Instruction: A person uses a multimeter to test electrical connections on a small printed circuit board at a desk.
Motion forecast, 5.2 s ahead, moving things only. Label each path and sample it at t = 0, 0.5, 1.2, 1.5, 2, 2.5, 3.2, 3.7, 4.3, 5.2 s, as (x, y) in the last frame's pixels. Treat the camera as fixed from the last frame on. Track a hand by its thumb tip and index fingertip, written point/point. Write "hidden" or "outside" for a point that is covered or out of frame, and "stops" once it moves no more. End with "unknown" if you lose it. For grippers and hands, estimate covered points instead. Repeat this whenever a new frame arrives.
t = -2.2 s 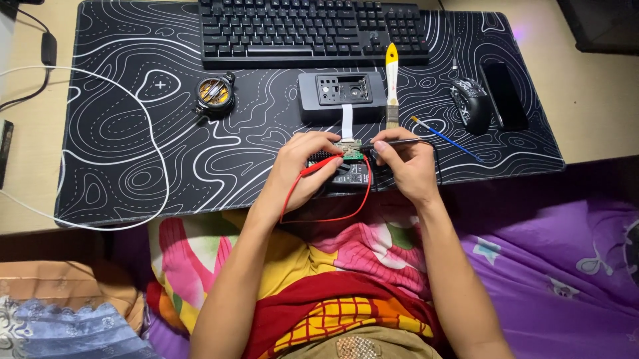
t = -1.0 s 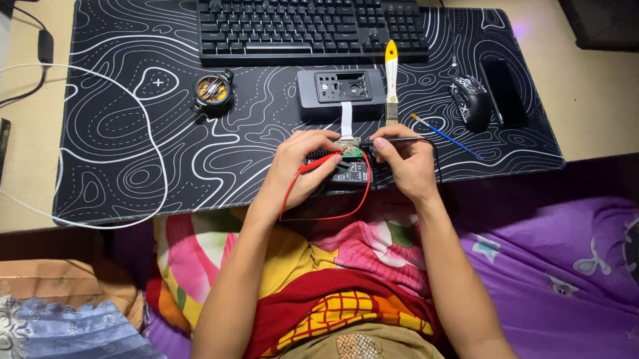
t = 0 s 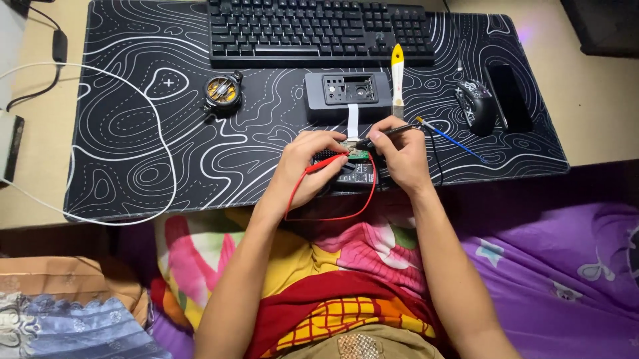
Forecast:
right hand: (371, 130)/(369, 136) (372, 132)/(369, 137) (371, 132)/(369, 138) (369, 134)/(368, 137) stops

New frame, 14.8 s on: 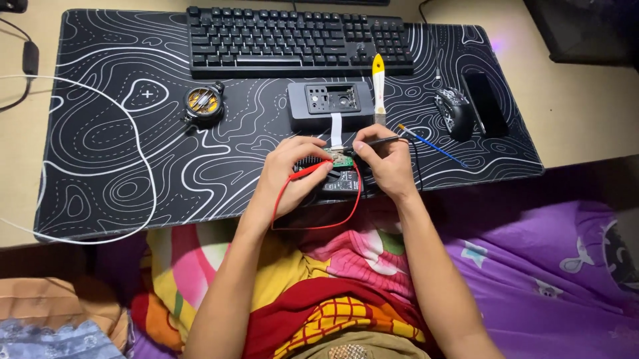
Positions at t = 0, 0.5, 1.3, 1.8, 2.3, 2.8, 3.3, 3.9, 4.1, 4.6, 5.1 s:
red multimeter probe: (309, 170) (308, 169) (309, 169) (308, 169) (308, 170) (308, 170) (308, 170) (309, 170) (309, 170) (307, 163) (301, 157)

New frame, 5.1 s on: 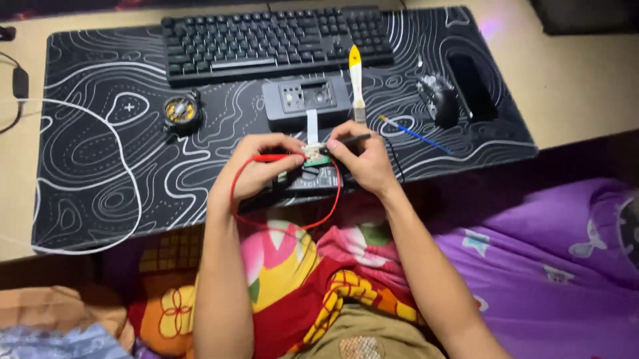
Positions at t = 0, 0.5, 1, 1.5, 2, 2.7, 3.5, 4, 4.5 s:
red multimeter probe: (277, 158) (282, 173) stops

